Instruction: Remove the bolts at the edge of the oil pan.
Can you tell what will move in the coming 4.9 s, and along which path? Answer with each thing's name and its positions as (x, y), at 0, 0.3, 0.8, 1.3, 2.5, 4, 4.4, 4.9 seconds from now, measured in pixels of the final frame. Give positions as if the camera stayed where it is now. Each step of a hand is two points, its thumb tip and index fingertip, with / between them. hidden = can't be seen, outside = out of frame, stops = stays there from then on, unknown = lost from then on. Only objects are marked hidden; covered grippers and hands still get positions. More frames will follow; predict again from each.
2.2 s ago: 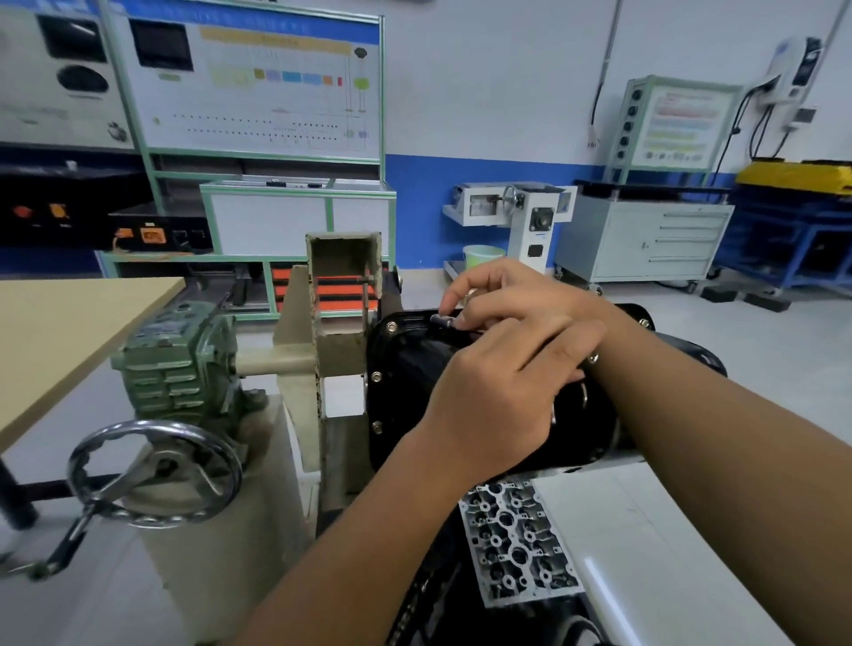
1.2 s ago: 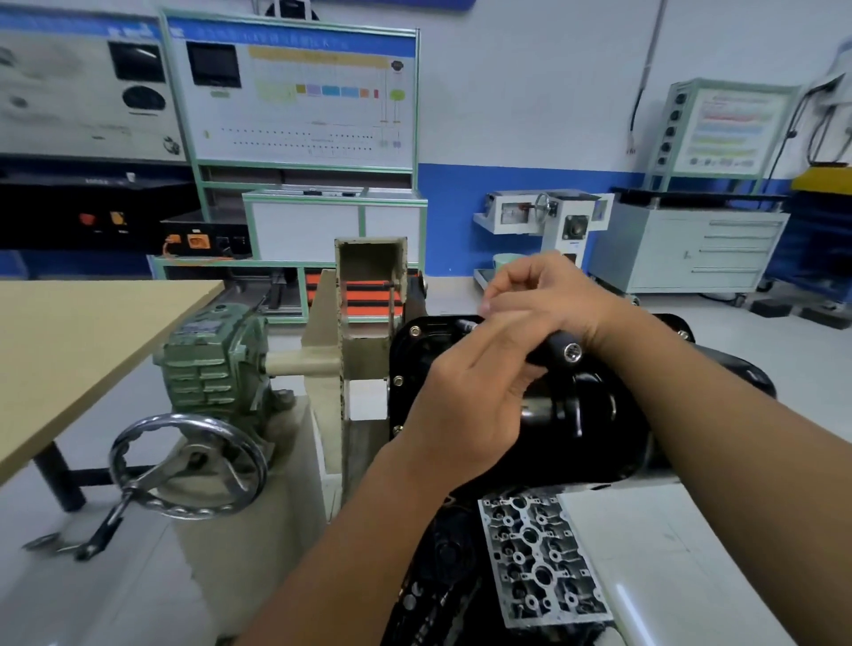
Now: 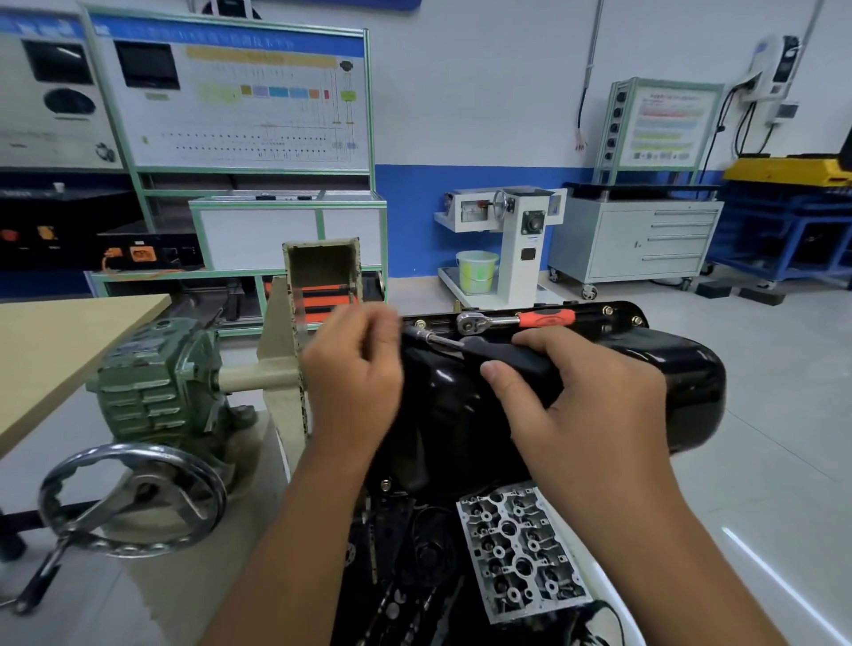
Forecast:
black-handled socket driver: (495, 354) (516, 362) (484, 354) (472, 350) (458, 343) (479, 361) (456, 367) (437, 369)
red-handled ratchet wrench: (519, 320) (519, 320) (519, 320) (519, 320) (519, 320) (519, 320) (489, 320) (479, 320)
left hand: (389, 311)/(396, 319) (388, 326)/(399, 307) (390, 334)/(424, 312) (377, 344)/(393, 325) (391, 302)/(417, 292) (439, 362)/(472, 328) (414, 353)/(440, 332) (429, 359)/(431, 331)
right hand: (494, 359)/(509, 348) (516, 368)/(527, 361) (480, 345)/(478, 363) (477, 375)/(468, 341) (456, 344)/(472, 332) (481, 398)/(508, 381) (476, 324)/(482, 317) (461, 328)/(492, 320)

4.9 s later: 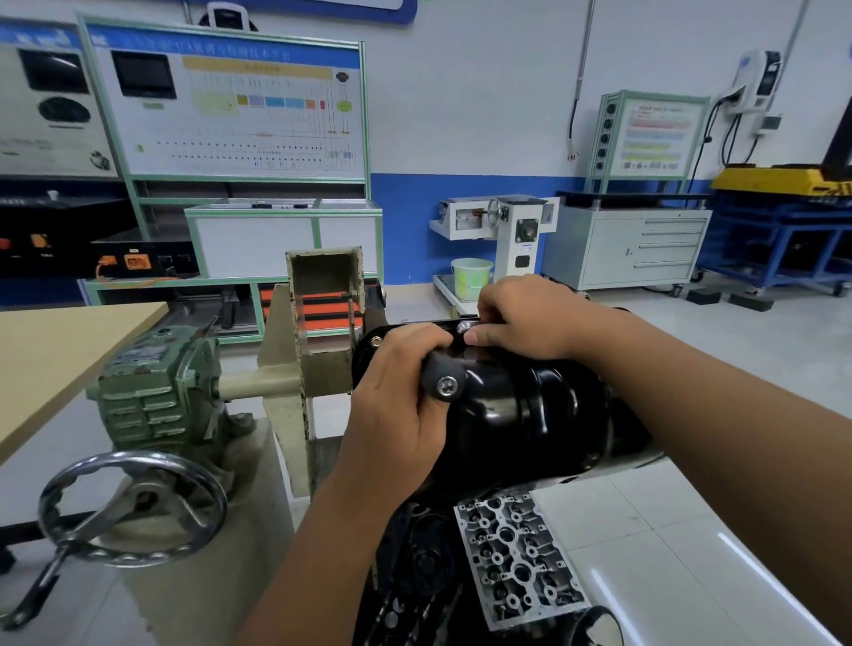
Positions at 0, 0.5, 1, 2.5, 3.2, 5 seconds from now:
black-handled socket driver: (441, 374) (468, 358) (472, 366) (493, 378) (471, 377) hidden
red-handled ratchet wrench: (479, 326) (576, 308) (521, 403) (545, 429) (509, 423) (573, 287)
left hand: (433, 365)/(435, 337) (455, 345)/(451, 331) (445, 356)/(457, 337) (459, 373)/(468, 347) (445, 377)/(465, 349) unknown
right hand: (462, 334)/(492, 326) (555, 240)/(547, 296) (520, 385)/(528, 434) (536, 411)/(522, 460) (510, 411)/(547, 450) (493, 332)/(573, 227)

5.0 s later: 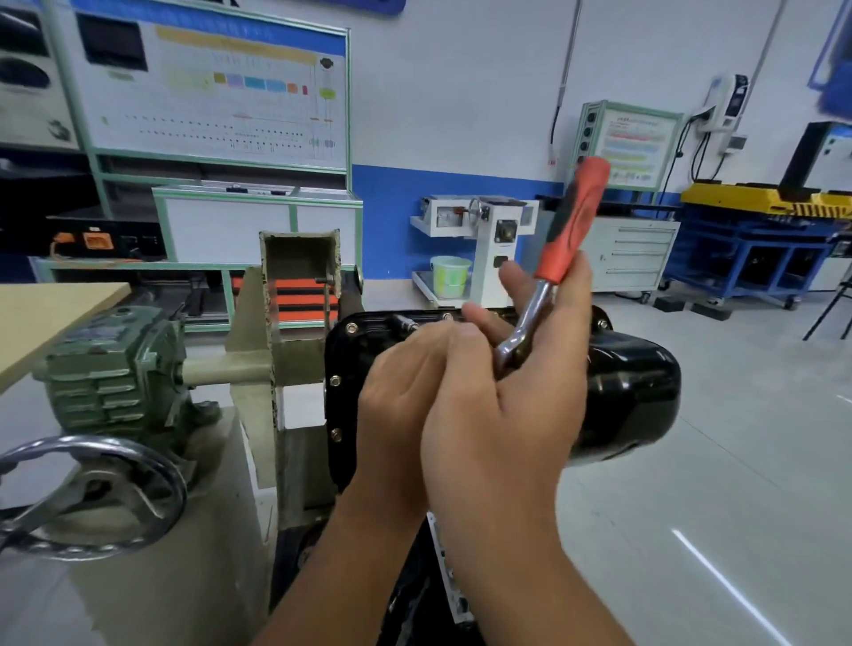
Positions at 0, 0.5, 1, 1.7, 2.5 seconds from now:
black-handled socket driver: hidden (453, 347) (454, 366) (463, 365) (474, 364)
red-handled ratchet wrench: (552, 266) (510, 237) (520, 268) (414, 268) (574, 284)
right hand: (471, 315)/(554, 211) (459, 278)/(517, 165) (445, 340)/(510, 173) (443, 360)/(380, 198) (502, 332)/(585, 203)

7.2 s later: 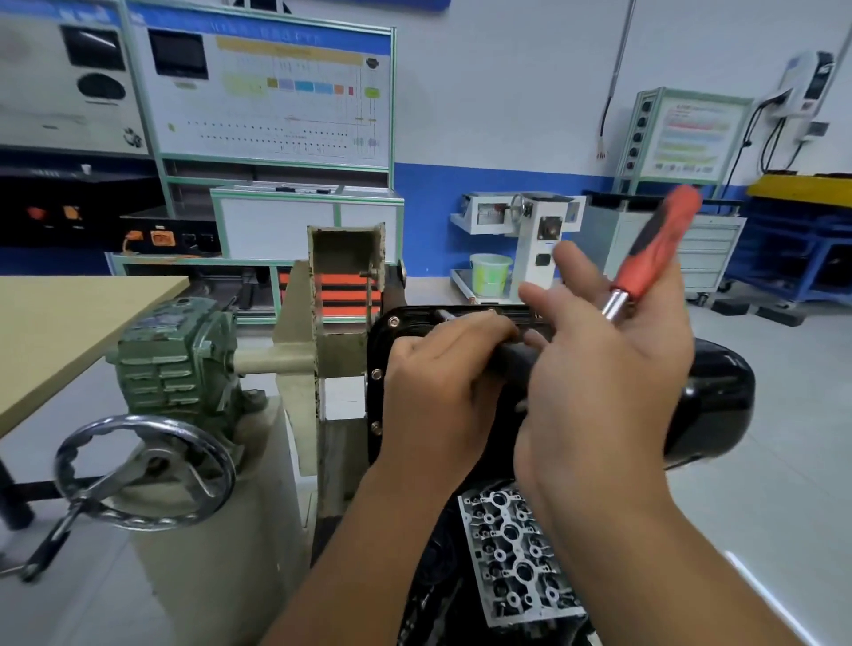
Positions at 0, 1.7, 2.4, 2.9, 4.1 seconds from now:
black-handled socket driver: (509, 357) (507, 357) hidden hidden (562, 272)
red-handled ratchet wrench: (635, 277) (635, 275) (360, 376) (547, 264) (648, 269)
left hand: (490, 353)/(514, 331) (482, 345)/(507, 326) (449, 344)/(460, 350) (474, 351)/(481, 346) (421, 316)/(455, 319)
right hand: (520, 286)/(628, 186) (533, 295)/(605, 214) (400, 392)/(355, 341) (444, 299)/(424, 317) (634, 231)/(629, 241)

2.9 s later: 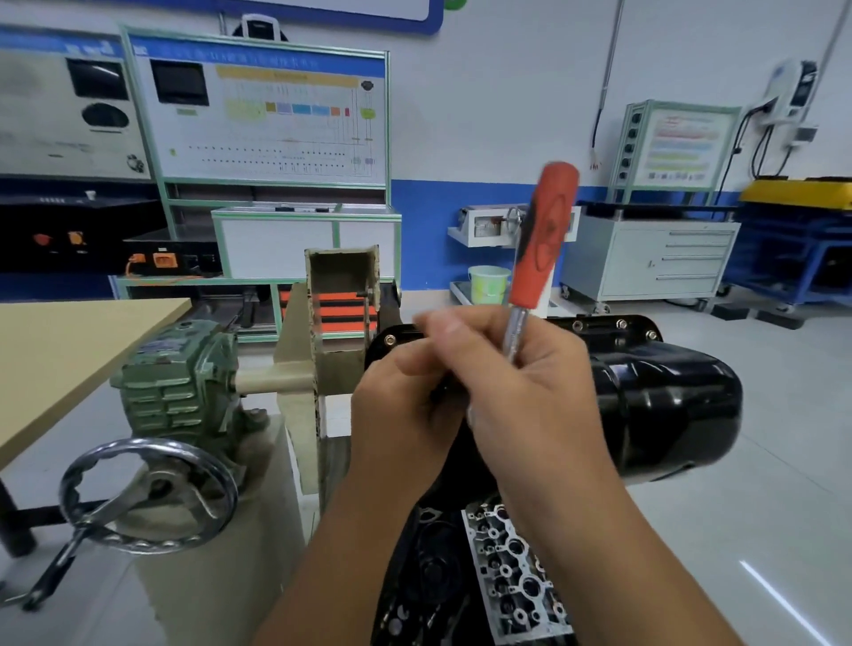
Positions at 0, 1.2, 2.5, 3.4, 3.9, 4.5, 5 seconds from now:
black-handled socket driver: hidden (552, 287) (562, 294) (601, 337) (597, 344) (556, 344) (562, 340)
red-handled ratchet wrench: (528, 286) (634, 283) (650, 281) (723, 252) (737, 256) (646, 248) (697, 268)
left hand: (467, 368)/(474, 363) (417, 334)/(451, 336) (478, 315)/(484, 319) (472, 309)/(476, 313) (463, 310)/(473, 313) (468, 312)/(481, 312) (536, 348)/(540, 348)
right hand: (434, 322)/(416, 339) (619, 246)/(615, 256) (631, 245)/(625, 258) (674, 239)/(691, 288) (672, 255)/(679, 314) (599, 251)/(603, 314) (672, 269)/(719, 224)

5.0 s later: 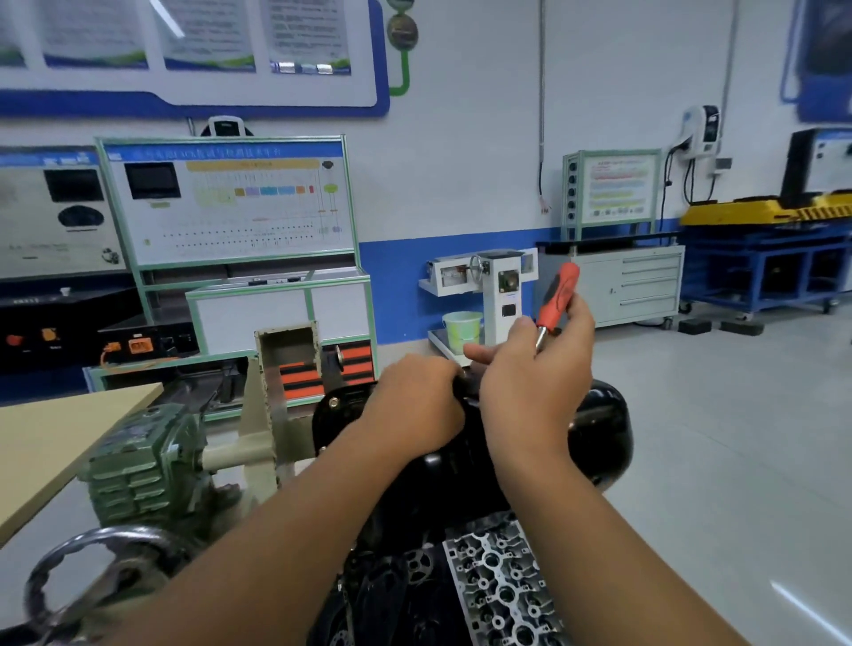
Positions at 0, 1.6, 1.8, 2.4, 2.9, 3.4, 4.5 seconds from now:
black-handled socket driver: (467, 384) hidden hidden hidden hidden (466, 404) (477, 397)
red-handled ratchet wrench: (550, 316) (469, 311) (467, 312) (478, 315) (475, 312) (555, 335) (565, 321)
left hand: (454, 393)/(460, 391) (458, 392)/(451, 379) (446, 399)/(444, 391) (459, 402)/(459, 407) (452, 404)/(450, 412) (445, 421)/(421, 415) (402, 421)/(407, 410)
right hand: (530, 319)/(561, 280) (447, 306)/(491, 252) (451, 317)/(492, 253) (454, 324)/(489, 250) (445, 314)/(473, 251) (528, 333)/(574, 289) (533, 323)/(581, 278)

